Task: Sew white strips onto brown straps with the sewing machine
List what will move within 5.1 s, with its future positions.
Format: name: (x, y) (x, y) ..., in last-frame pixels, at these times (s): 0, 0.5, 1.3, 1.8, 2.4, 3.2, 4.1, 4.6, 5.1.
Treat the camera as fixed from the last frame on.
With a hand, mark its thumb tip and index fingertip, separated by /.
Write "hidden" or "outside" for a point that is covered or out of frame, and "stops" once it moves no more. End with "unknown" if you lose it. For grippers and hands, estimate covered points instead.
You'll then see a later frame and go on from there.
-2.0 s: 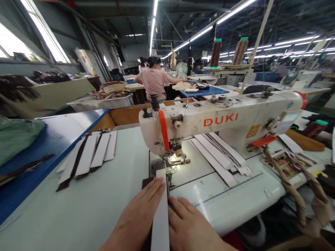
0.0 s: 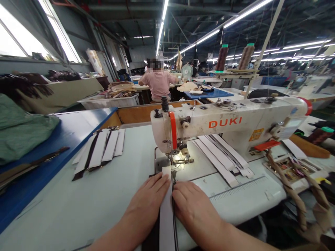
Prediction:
brown zippered strap: (157, 223) (159, 220) (161, 205) (161, 208) (162, 196) (163, 205) (160, 213) (161, 206) (161, 208)
white strip: (166, 211) (168, 207) (172, 197) (172, 200) (173, 193) (173, 196) (169, 207) (169, 202) (169, 203)
left hand: (156, 191)/(170, 182) (162, 189)/(172, 180) (168, 176)/(176, 169) (169, 176)/(176, 169) (175, 243)/(182, 226) (166, 190)/(175, 178) (163, 198)/(173, 184) (160, 199)/(176, 180) (161, 198)/(172, 182)
right hand: (173, 203)/(171, 201) (170, 204)/(173, 203) (172, 189)/(175, 190) (173, 189)/(175, 188) (193, 228)/(184, 225) (184, 222)/(181, 219) (168, 225)/(170, 218) (165, 223)/(167, 217) (166, 222)/(169, 217)

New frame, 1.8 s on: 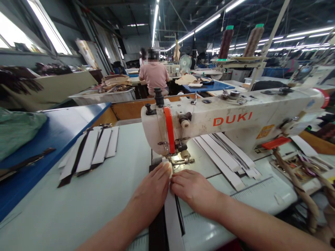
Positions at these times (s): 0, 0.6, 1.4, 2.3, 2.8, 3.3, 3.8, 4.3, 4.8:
brown zippered strap: (159, 216) (159, 204) (161, 215) (158, 222) (159, 214) (159, 216) (159, 223) (158, 235) (159, 233)
white strip: (171, 206) (172, 201) (172, 203) (168, 215) (168, 209) (168, 209) (169, 213) (170, 221) (171, 217)
left hand: (167, 179)/(175, 170) outside/(183, 239) (164, 197)/(174, 182) (160, 205)/(172, 188) (158, 206)/(175, 184) (158, 205)/(171, 186) (159, 203)/(171, 186) (157, 197)/(172, 184) (165, 192)/(173, 183)
right hand: (172, 193)/(175, 192) (195, 242)/(185, 238) (185, 234)/(182, 229) (167, 235)/(170, 227) (163, 232)/(167, 224) (165, 232)/(169, 225) (166, 233)/(170, 225) (178, 210)/(176, 209) (174, 208)/(177, 208)

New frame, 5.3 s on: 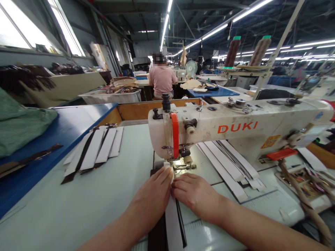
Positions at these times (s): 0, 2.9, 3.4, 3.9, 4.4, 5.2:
brown zippered strap: (160, 220) (157, 210) (158, 206) (158, 182) (160, 173) (132, 198)
white strip: (172, 209) (173, 205) (173, 202) (171, 181) (170, 171) (145, 186)
right hand: (172, 199)/(176, 199) outside outside (181, 205)/(182, 207) (175, 182)/(176, 180) (179, 182)/(180, 187)

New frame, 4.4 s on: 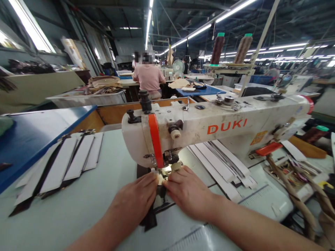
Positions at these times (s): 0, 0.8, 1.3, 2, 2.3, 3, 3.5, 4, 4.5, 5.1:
brown zippered strap: (147, 185) (111, 222) outside outside (139, 248) (140, 223) (137, 235) outside outside outside
white strip: (159, 180) (128, 204) outside outside outside (121, 228) (115, 242) outside outside outside
white strip: hidden hidden hidden hidden hidden (211, 154) (213, 151) outside outside outside
left hand: (153, 187)/(161, 182) (116, 250)/(143, 227) outside/(123, 243) (112, 201)/(110, 173) (132, 181)/(133, 167) (131, 173)/(134, 169) (117, 195)/(123, 185) outside/(124, 238) outside/(137, 246) (118, 235)/(139, 212)
right hand: (165, 192)/(166, 189) (169, 193)/(170, 198) (194, 243)/(186, 243) outside outside (223, 168)/(222, 167) (236, 163)/(231, 156) (298, 216)/(269, 190) (151, 234)/(148, 204) outside

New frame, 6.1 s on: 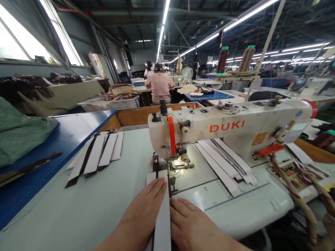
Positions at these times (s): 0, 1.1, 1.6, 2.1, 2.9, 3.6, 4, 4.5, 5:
brown zippered strap: (156, 213) (156, 203) (156, 202) (157, 204) (158, 219) (163, 206) (164, 204) (166, 211) (165, 204)
white strip: (149, 216) (149, 197) (149, 195) (149, 198) (149, 224) (156, 209) (157, 207) (158, 215) (158, 203)
white strip: (164, 215) (165, 206) (165, 205) (165, 207) (167, 221) (171, 207) (172, 205) (174, 214) (174, 205)
left hand: (156, 201)/(167, 187) (155, 200)/(169, 184) (152, 203)/(167, 186) (154, 201)/(168, 186) (157, 199)/(170, 185) (164, 186)/(175, 177) (167, 183)/(177, 174) (168, 184)/(176, 174) outside/(184, 246)
right hand: (163, 243)/(160, 222) (168, 232)/(163, 223) (165, 231)/(159, 225) (167, 230)/(165, 221) (168, 209)/(169, 208) (172, 195)/(175, 196) (171, 191)/(175, 193) (173, 193)/(174, 192) (193, 240)/(184, 239)

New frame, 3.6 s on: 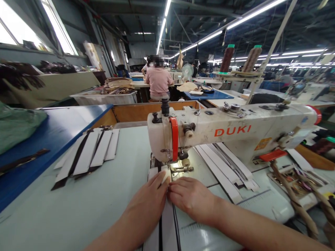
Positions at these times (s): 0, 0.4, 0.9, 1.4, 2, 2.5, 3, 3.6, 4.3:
white strip: (152, 216) (154, 214) (155, 223) (155, 211) (157, 210) (156, 210) (156, 213) (156, 213) (154, 208)
white strip: (169, 214) (170, 211) (172, 221) (173, 213) (174, 213) (173, 213) (173, 214) stops
left hand: (162, 191)/(173, 181) (165, 187)/(176, 178) (166, 188)/(174, 178) outside outside outside outside outside (169, 239)/(178, 225)
right hand: (170, 200)/(173, 201) (169, 196)/(173, 198) (171, 198)/(172, 197) outside/(183, 250) outside outside outside outside outside

